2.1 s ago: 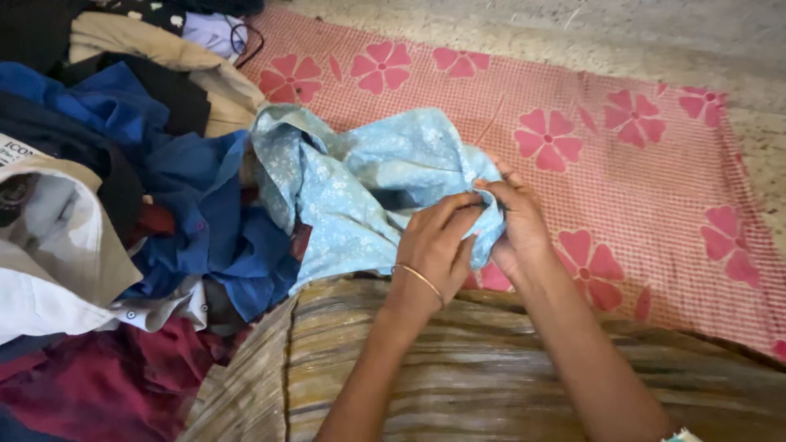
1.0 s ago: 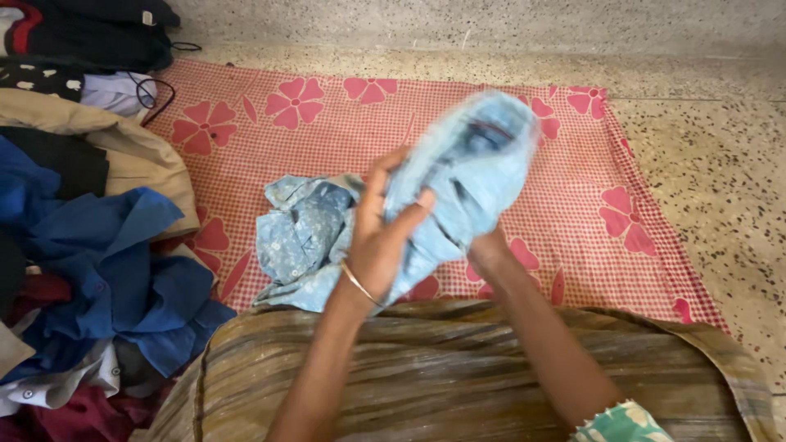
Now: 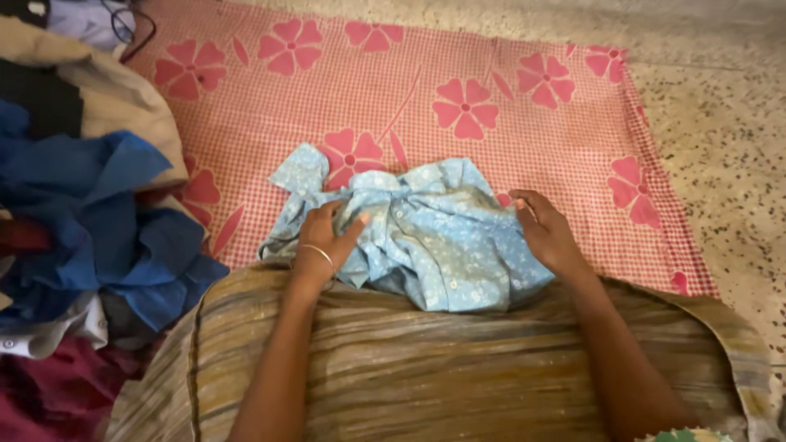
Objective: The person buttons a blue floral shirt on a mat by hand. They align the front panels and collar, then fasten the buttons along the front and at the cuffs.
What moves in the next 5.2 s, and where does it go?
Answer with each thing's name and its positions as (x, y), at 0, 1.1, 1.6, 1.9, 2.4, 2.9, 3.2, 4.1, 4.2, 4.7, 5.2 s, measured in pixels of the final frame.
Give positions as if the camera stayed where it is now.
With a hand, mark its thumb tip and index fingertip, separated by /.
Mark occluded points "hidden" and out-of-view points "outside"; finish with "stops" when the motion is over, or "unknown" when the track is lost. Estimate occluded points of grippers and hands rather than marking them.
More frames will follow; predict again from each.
light blue floral shirt: (418, 236) (412, 241) (421, 239) (419, 241) (415, 239) (421, 234) (434, 242) (423, 231) (423, 232) (455, 235) (492, 254)
left hand: (363, 222)/(338, 203) (350, 211)/(343, 213) (361, 222)/(341, 193) (336, 211)/(320, 188) (336, 215)/(332, 211) (331, 212)/(331, 182) (315, 199)/(317, 182) (333, 226)/(329, 206) (331, 225)/(327, 199) (323, 175)/(323, 151) (198, 93)/(192, 39)
right hand: (519, 207)/(513, 199) (462, 251)/(480, 239) (497, 229)/(500, 221) (583, 194)/(588, 192) (493, 230)/(505, 239) (534, 209)/(541, 207) (579, 189)/(590, 190) (536, 228)/(532, 212) (535, 228)/(532, 203) (604, 179)/(618, 150) outside

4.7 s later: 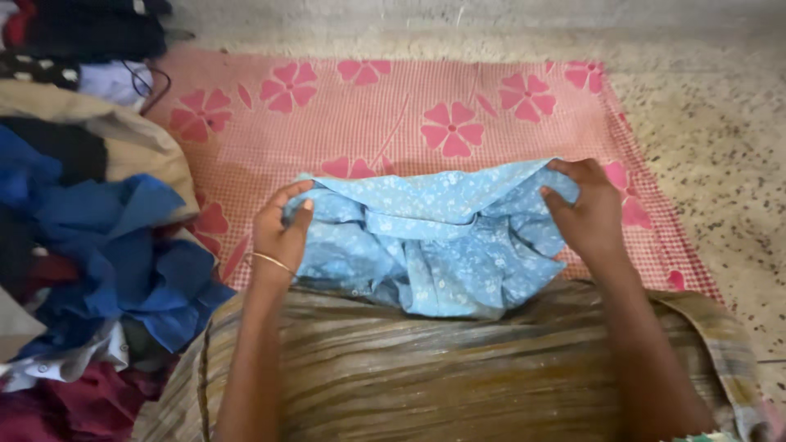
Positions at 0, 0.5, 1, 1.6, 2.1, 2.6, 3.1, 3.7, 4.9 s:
light blue floral shirt: (424, 246) (425, 246) (377, 183) (402, 287) (414, 229) (424, 234) (415, 233) (411, 232) (406, 232)
left hand: (311, 203)/(310, 184) (208, 149)/(204, 116) outside (280, 164)/(290, 158) (294, 122)/(299, 104) (258, 251)/(247, 255) (226, 222)/(206, 212) (384, 248)/(379, 217) (397, 268)/(385, 235)
right hand: (546, 189)/(553, 165) (678, 116)/(668, 101) outside (535, 169)/(526, 163) (494, 134)/(504, 90) (424, 273)/(428, 218) (423, 274)/(425, 219) (420, 268)/(413, 222) (574, 205)/(572, 195)

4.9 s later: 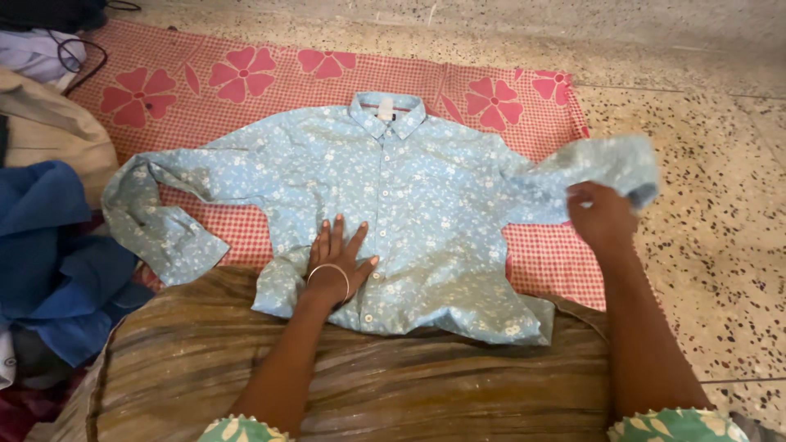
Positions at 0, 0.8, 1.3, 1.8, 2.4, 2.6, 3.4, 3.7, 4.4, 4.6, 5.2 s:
light blue floral shirt: (387, 221) (391, 220) (401, 200) (396, 186) (392, 188) (391, 206) (390, 290) (385, 264) (383, 231) (392, 216) (387, 219)
left hand: (375, 260)/(363, 223) (310, 261)/(282, 238) (263, 179)/(253, 157) (305, 201)/(288, 160) (273, 226)/(269, 201) (250, 242)/(253, 214) (276, 367)/(275, 347) (347, 237)/(344, 204) (384, 158)/(387, 152) (395, 138)/(396, 133) (397, 133)/(398, 128)
right hand: (572, 201)/(570, 189) (514, 279)/(528, 283) (557, 163)/(562, 163) (506, 213)/(517, 192) (535, 231)/(527, 208) (561, 253)/(549, 236) (560, 314)/(549, 286) (451, 245)/(455, 208) (401, 148)/(403, 138) (401, 140)/(404, 133) (399, 136)/(404, 129)

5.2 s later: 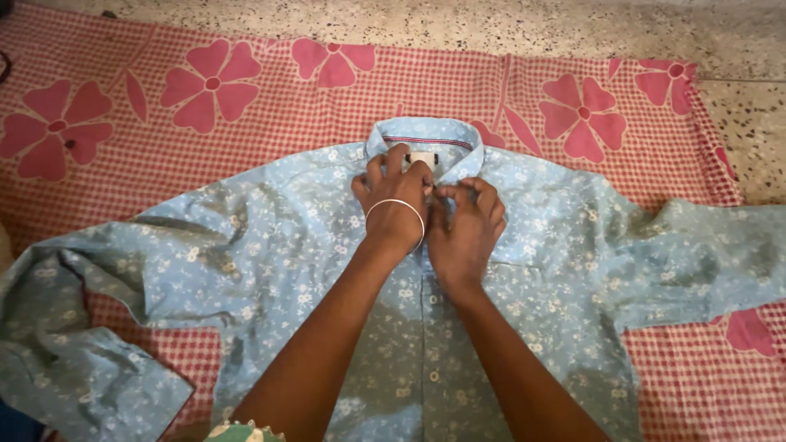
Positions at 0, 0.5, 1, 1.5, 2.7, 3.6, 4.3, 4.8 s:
left hand: (427, 192)/(427, 183) (428, 190)/(427, 191) (424, 196)/(420, 193) (422, 197)/(421, 189) (424, 189)/(421, 183) (428, 208)/(430, 199) (421, 210)/(427, 195) (423, 224)/(414, 207)
right hand: (433, 203)/(440, 193) (426, 206)/(439, 198) (424, 205)/(437, 197) (426, 206)/(438, 195) (436, 214)/(437, 201) (438, 217)/(452, 184) (444, 215)/(456, 195) (443, 221)/(441, 197)

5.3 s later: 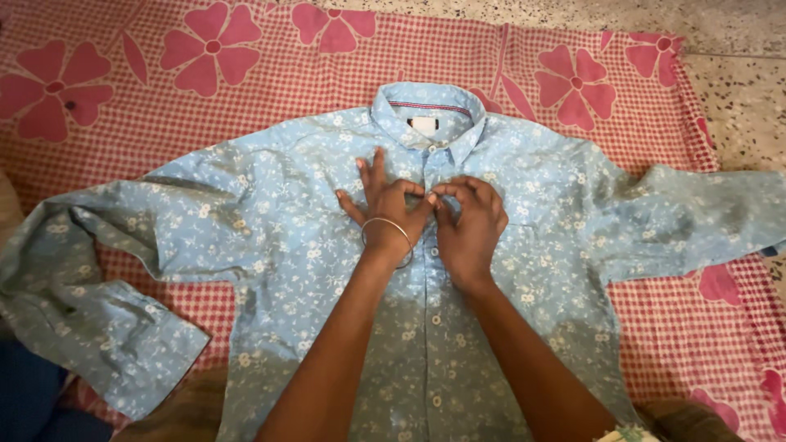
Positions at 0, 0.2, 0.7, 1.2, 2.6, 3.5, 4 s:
light blue floral shirt: (429, 295) (426, 296) (421, 292) (421, 291) (417, 298) (418, 310) (420, 304)
left hand: (433, 199)/(421, 199) (424, 198)/(420, 198) (423, 198)/(419, 200) (408, 216)/(405, 219) (419, 255)/(415, 250) (424, 322)/(415, 317) (416, 314)/(413, 309)
right hand: (434, 203)/(439, 191) (430, 202)/(439, 196) (433, 205)/(433, 195) (446, 224)/(432, 202) (434, 256)/(431, 248) (453, 344)/(429, 305) (430, 322)/(428, 302)

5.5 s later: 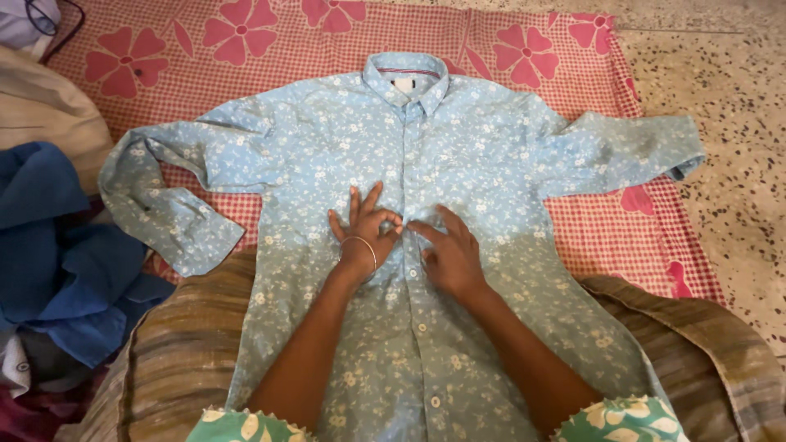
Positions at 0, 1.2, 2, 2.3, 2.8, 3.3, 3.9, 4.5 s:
light blue floral shirt: (408, 227) (412, 247) (412, 245) (412, 246) stops
left hand: (399, 233)/(399, 228) (412, 285)/(407, 279) (408, 283)/(406, 278) (408, 282)/(405, 278) (408, 281)/(404, 273) stops
right hand: (425, 256)/(412, 224) (420, 280)/(422, 273) (429, 281)/(423, 271) (434, 283)/(422, 271) (440, 280)/(421, 268) (435, 270)/(422, 267) (431, 269)/(421, 269) (430, 275)/(421, 273)

